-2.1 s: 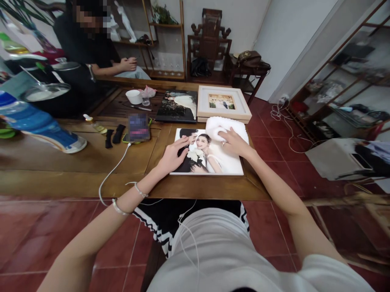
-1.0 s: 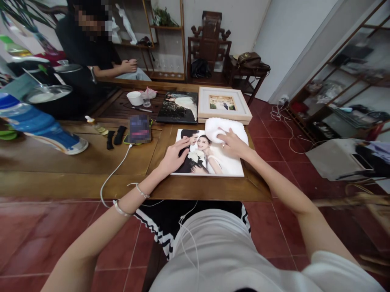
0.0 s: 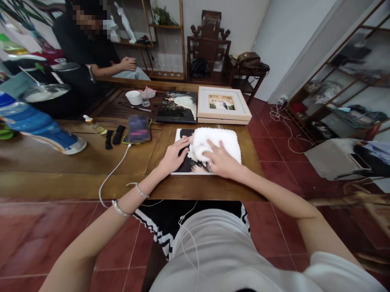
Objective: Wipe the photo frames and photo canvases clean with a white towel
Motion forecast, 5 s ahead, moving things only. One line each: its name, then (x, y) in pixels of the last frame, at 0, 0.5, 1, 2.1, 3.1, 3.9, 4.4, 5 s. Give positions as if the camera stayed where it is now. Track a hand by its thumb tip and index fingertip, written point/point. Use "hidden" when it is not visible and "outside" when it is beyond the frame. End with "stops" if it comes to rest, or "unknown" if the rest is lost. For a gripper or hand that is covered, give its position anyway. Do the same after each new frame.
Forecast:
white fluffy towel: (216, 145) (219, 141) (215, 163) (220, 166) (225, 131) (229, 142) (234, 150) (228, 134)
right hand: (211, 162)/(201, 157) (215, 154)/(206, 151) (211, 183)/(199, 180) (221, 187)/(210, 185) (224, 141)/(218, 141) (231, 154)/(224, 155) (233, 167)/(222, 164) (228, 146)/(218, 145)

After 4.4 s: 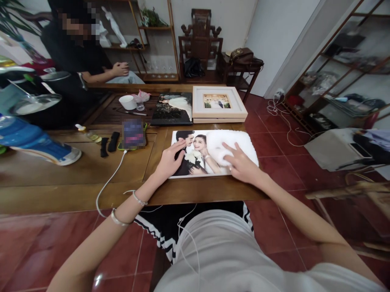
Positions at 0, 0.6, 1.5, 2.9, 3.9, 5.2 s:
white fluffy towel: (232, 148) (225, 132) (228, 136) (226, 151) (213, 172) (214, 133)
right hand: (232, 166)/(221, 164) (225, 145)/(216, 144) (230, 146)/(227, 148) (228, 170)/(217, 169) (213, 197)/(201, 196) (207, 144)/(200, 140)

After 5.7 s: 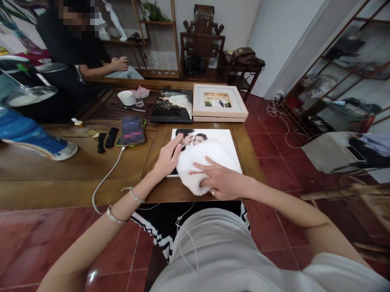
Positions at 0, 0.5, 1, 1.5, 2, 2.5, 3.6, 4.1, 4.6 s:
white fluffy towel: (207, 166) (229, 143) (189, 129) (227, 130) (233, 170) (223, 129) (223, 129) (224, 167) (217, 133)
left hand: (182, 145)/(185, 136) (187, 151)/(190, 144) stops
right hand: (210, 189)/(202, 192) (226, 156)/(218, 155) (188, 137)/(182, 138) (228, 138)/(223, 140) (238, 195)/(231, 198) (225, 138)/(222, 140) (224, 137)/(219, 139) (225, 188)/(215, 188) (211, 145)/(204, 144)

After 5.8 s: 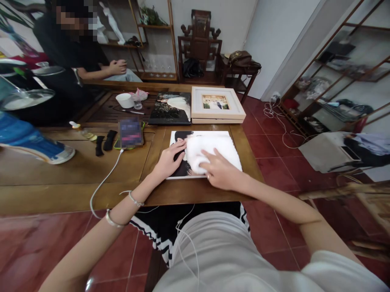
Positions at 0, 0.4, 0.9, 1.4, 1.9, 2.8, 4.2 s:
white fluffy towel: (213, 154) (220, 152) (200, 160) (220, 140) (188, 131) (230, 166) (226, 157)
left hand: (185, 152)/(190, 147) (185, 152)/(190, 146) (175, 145)/(180, 134) (186, 153)/(190, 149) stops
right hand: (208, 172)/(198, 170) (219, 167)/(209, 167) (196, 181)/(186, 181) (217, 151)/(210, 151) (188, 137)/(182, 140) (232, 185)/(221, 185) (230, 171)/(224, 173)

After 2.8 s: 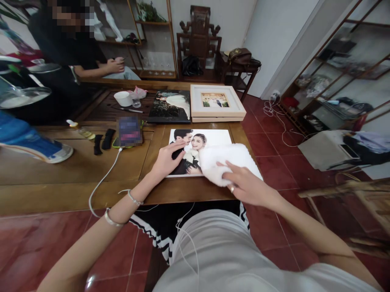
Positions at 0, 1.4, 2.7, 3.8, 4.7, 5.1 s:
white fluffy towel: (229, 165) (226, 155) (211, 130) (212, 144) (205, 144) (214, 162)
left hand: (186, 151)/(189, 145) (186, 151)/(189, 146) (185, 151)/(189, 146) (183, 149)/(187, 143) (179, 146)/(184, 136) (185, 149)/(188, 141)
right hand: (231, 183)/(221, 184) (229, 169)/(224, 172) (209, 140)/(204, 142) (209, 159)/(201, 160) (199, 158)/(190, 157) (221, 178)/(216, 184)

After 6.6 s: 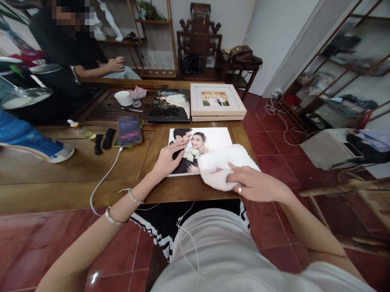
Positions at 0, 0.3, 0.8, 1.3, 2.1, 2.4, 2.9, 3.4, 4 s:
white fluffy towel: (228, 166) (227, 146) (224, 143) (224, 146) (213, 153) (214, 128) (218, 176) (213, 131) (217, 148)
left hand: (186, 151)/(190, 146) (185, 151)/(189, 146) (185, 150)/(190, 145) (185, 150)/(190, 146) (185, 151)/(190, 146) (186, 150)/(191, 146) (186, 151)/(191, 146) (182, 146)/(187, 138) (187, 150)/(191, 146)
right hand: (236, 185)/(231, 191) (229, 154)/(228, 159) (227, 152)/(230, 155) (225, 154)/(224, 158) (213, 171)/(206, 171) (209, 138)/(202, 138) (216, 201)/(207, 202) (205, 142)/(198, 141) (222, 159)/(220, 164)

